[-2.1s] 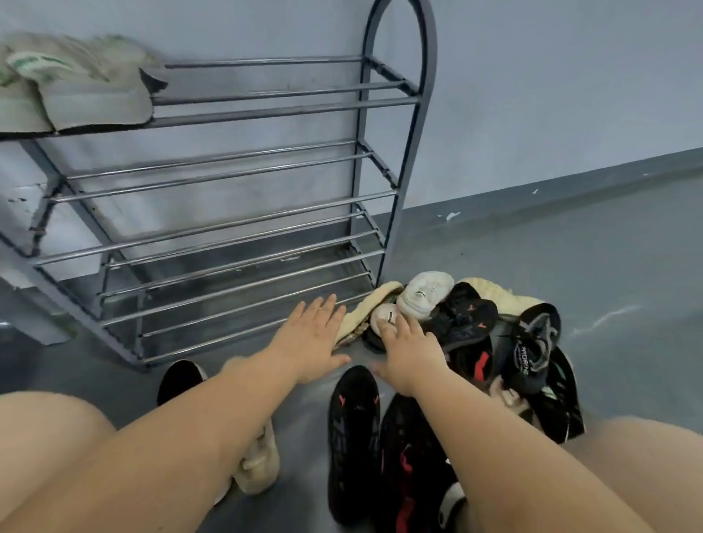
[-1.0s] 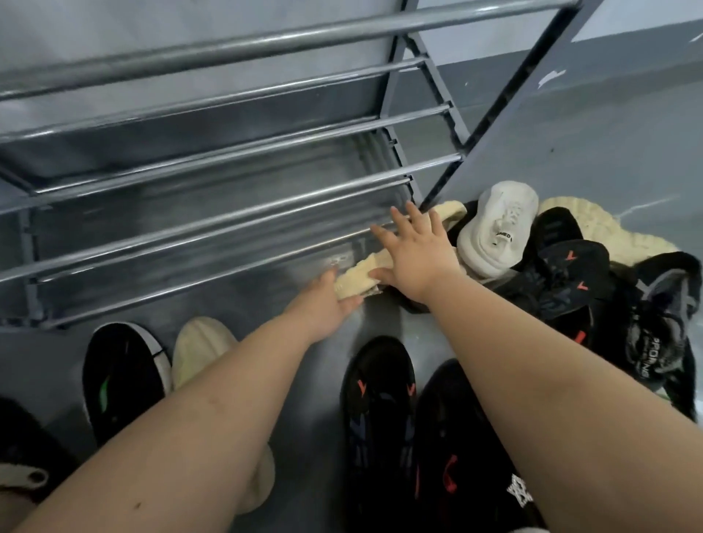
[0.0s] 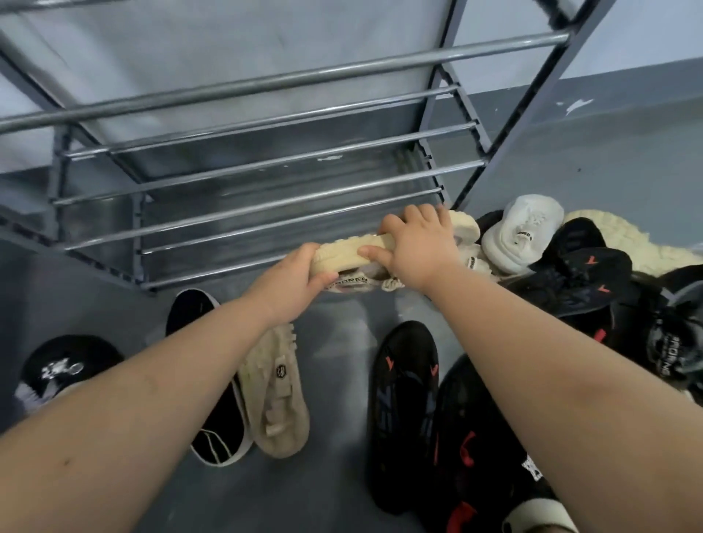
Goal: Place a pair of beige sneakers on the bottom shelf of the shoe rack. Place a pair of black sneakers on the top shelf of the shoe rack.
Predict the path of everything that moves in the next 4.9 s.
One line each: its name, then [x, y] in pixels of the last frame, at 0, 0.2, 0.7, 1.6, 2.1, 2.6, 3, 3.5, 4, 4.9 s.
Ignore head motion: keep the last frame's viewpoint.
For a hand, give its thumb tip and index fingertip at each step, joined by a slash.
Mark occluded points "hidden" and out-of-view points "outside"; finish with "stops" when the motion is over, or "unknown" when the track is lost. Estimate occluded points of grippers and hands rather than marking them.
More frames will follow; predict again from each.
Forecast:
beige sneaker with lettered heel strap: [384, 255] [352, 306] [353, 349] [331, 359] [333, 366] [336, 341] stops
black sneaker with orange toe marks: [566, 284] [566, 284] [566, 284] [566, 284] [566, 284] [566, 284] [566, 284] [566, 284] [561, 284] [544, 299]
left hand: [335, 269]/[323, 246] [308, 314]/[295, 291] [300, 404]/[304, 406] [321, 408]/[331, 385] [317, 413]/[310, 385] [353, 409]/[344, 341] [431, 361]/[429, 293] [497, 325]/[494, 273] [521, 316]/[505, 282] [542, 289]/[526, 289]
right hand: [362, 243]/[384, 229] [347, 295]/[370, 257] [351, 390]/[403, 330] [334, 382]/[346, 372] [339, 361]/[365, 355] [403, 400]/[418, 331] [509, 344]/[525, 275] [564, 330]/[585, 284] [532, 304]/[548, 287] [572, 269]/[583, 286]

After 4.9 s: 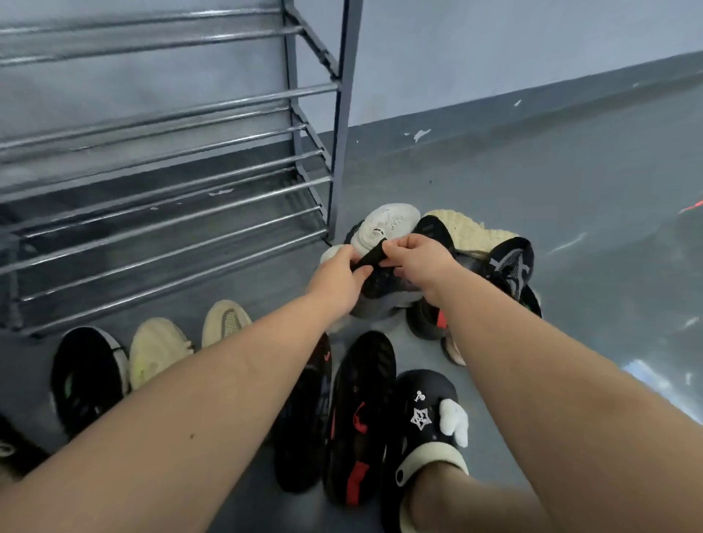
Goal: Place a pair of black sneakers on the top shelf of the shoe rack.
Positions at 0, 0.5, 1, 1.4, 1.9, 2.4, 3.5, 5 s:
black sneaker with orange toe marks: [387, 275] [247, 228] [190, 226] [159, 226] [153, 339] [209, 388] [361, 399] [264, 184]
black sneaker with orange toe marks: [303, 418] [303, 418] [303, 418] [303, 418] [303, 418] [303, 418] [302, 399] [86, 194]
left hand: [369, 263]/[362, 266] [195, 161]/[192, 171] [117, 188]/[129, 198] [104, 224]/[142, 253] [134, 374]/[146, 374] [197, 421]/[207, 418] [314, 445]/[294, 447] [35, 268]/[90, 262]
right hand: [382, 243]/[385, 253] [236, 154]/[232, 181] [179, 212]/[182, 239] [126, 238]/[147, 217] [114, 394]/[161, 329] [185, 451]/[204, 414] [341, 448]/[367, 420] [225, 265]/[249, 236]

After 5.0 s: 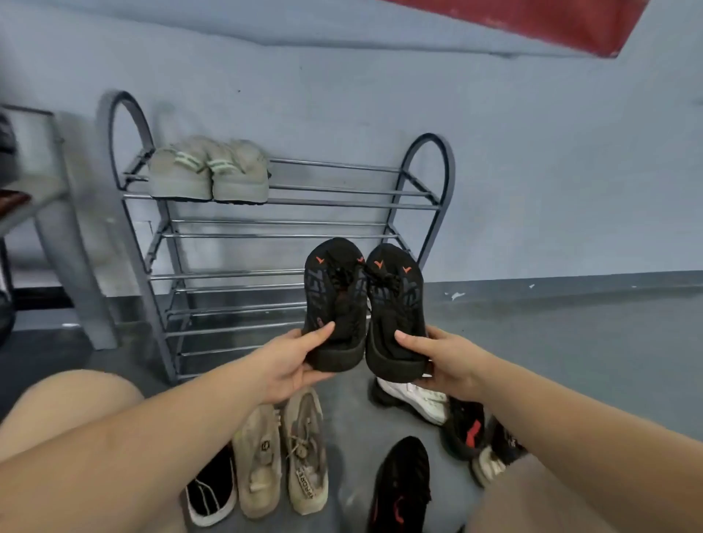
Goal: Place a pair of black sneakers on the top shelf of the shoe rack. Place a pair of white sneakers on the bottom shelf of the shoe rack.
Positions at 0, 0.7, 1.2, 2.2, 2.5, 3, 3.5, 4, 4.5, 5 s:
black sneaker with orange toe marks: [394, 312] [429, 219] [394, 184] stops
black sneaker with orange toe marks: [335, 304] [362, 206] [343, 179] stops
left hand: [334, 326]/[341, 328] [365, 215]/[374, 230] [350, 175]/[345, 177] [356, 170]/[338, 180] [366, 193]/[330, 161] [418, 310]/[412, 263] [444, 338]/[435, 303] [420, 356]/[412, 335] [423, 362]/[409, 350] [410, 356]/[406, 359]
right hand: [391, 337]/[390, 331] [431, 229]/[424, 238] [404, 184]/[401, 192] [409, 174]/[404, 186] [399, 196]/[423, 183] [435, 325]/[451, 286] [487, 345]/[497, 313] [446, 365]/[450, 341] [415, 370]/[433, 354] [416, 364]/[443, 351]

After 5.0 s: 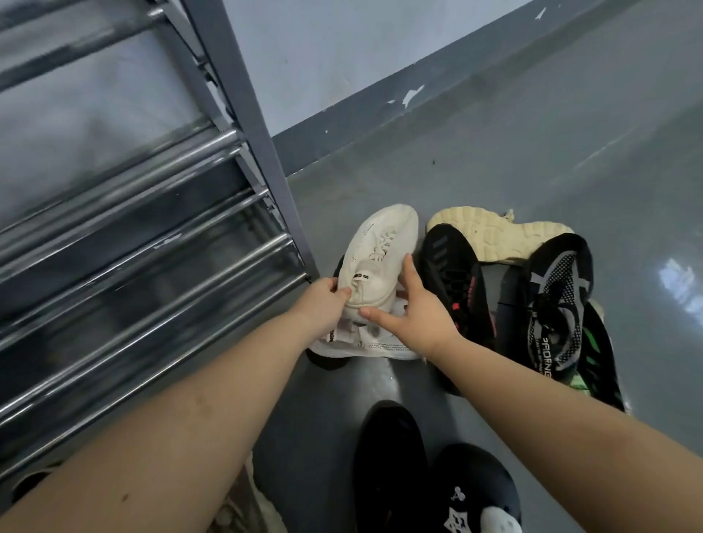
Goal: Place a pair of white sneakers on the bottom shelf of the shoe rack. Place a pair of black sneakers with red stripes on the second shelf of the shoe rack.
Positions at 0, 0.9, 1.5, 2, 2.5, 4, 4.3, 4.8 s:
white sneaker: [377, 262] [261, 429] [296, 489] [321, 444] [308, 429] stops
left hand: [347, 287]/[346, 284] outside outside outside outside [477, 462]/[459, 386] [464, 421]/[443, 362] [467, 376]/[449, 360]
right hand: [359, 312]/[407, 250] outside/[224, 499] outside outside/[314, 524] outside [576, 427]/[585, 342] [506, 397]/[519, 335] [484, 399]/[495, 341]

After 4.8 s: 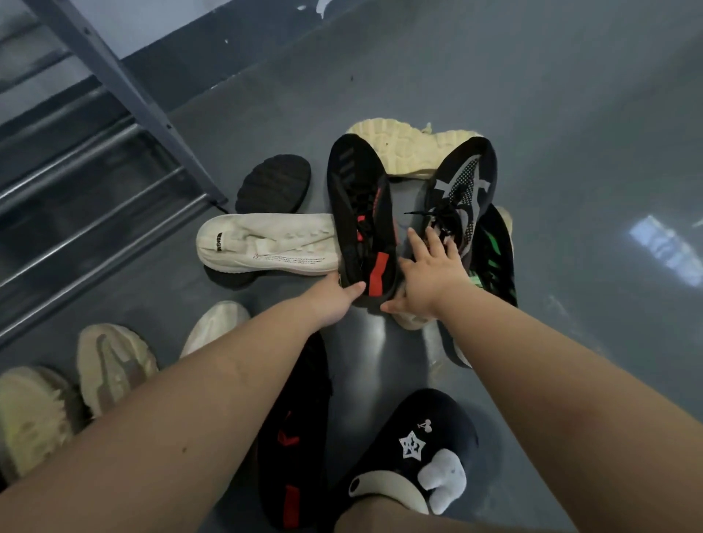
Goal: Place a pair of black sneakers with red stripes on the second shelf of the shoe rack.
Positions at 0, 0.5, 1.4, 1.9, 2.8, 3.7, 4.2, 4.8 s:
black sneaker with red stripe: [362, 218] [342, 235] [320, 418] [343, 422] [286, 442] hidden hidden outside
black sneaker with red stripe: [294, 434] [294, 434] [286, 424] [287, 423] [195, 453] hidden hidden outside
left hand: [365, 281]/[356, 273] [324, 285]/[335, 284] [277, 489]/[282, 469] [293, 485]/[284, 467] [186, 518]/[200, 499] unknown
right hand: [379, 301]/[398, 249] [342, 283]/[379, 267] [323, 475]/[349, 463] [337, 466]/[357, 454] [302, 507]/[308, 478] unknown

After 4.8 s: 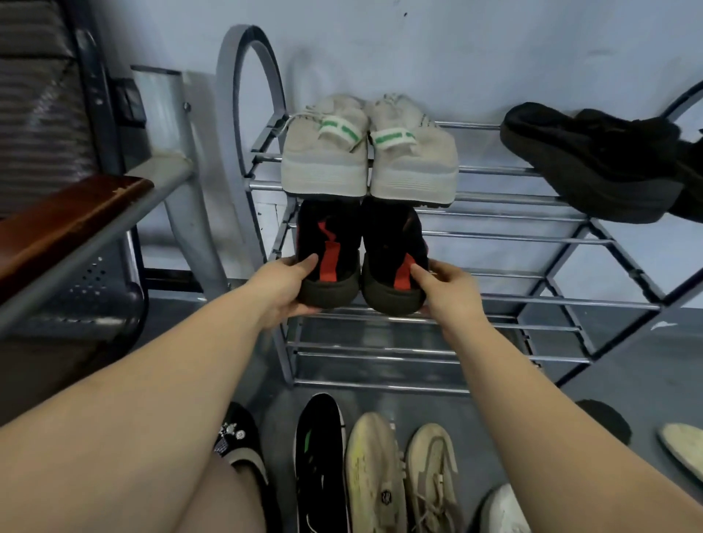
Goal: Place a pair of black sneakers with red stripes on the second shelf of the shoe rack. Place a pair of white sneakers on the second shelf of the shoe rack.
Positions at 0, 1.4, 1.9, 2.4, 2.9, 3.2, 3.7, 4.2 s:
white sneaker: [625, 491] [625, 491] [625, 491] [625, 491] [599, 468] [600, 474] [612, 524] [624, 456]
left hand: [319, 256]/[320, 263] [534, 471]/[520, 378] [586, 498]/[567, 415] [595, 489]/[575, 432] [586, 459]/[560, 420] [577, 438]/[546, 415] [586, 489]/[580, 499] [569, 464]/[575, 465]
right hand: [411, 265]/[415, 261] [545, 521]/[567, 419] outside [681, 515]/[669, 451] [626, 488]/[640, 464] [632, 485]/[631, 475] [628, 510]/[623, 512] [664, 445]/outside

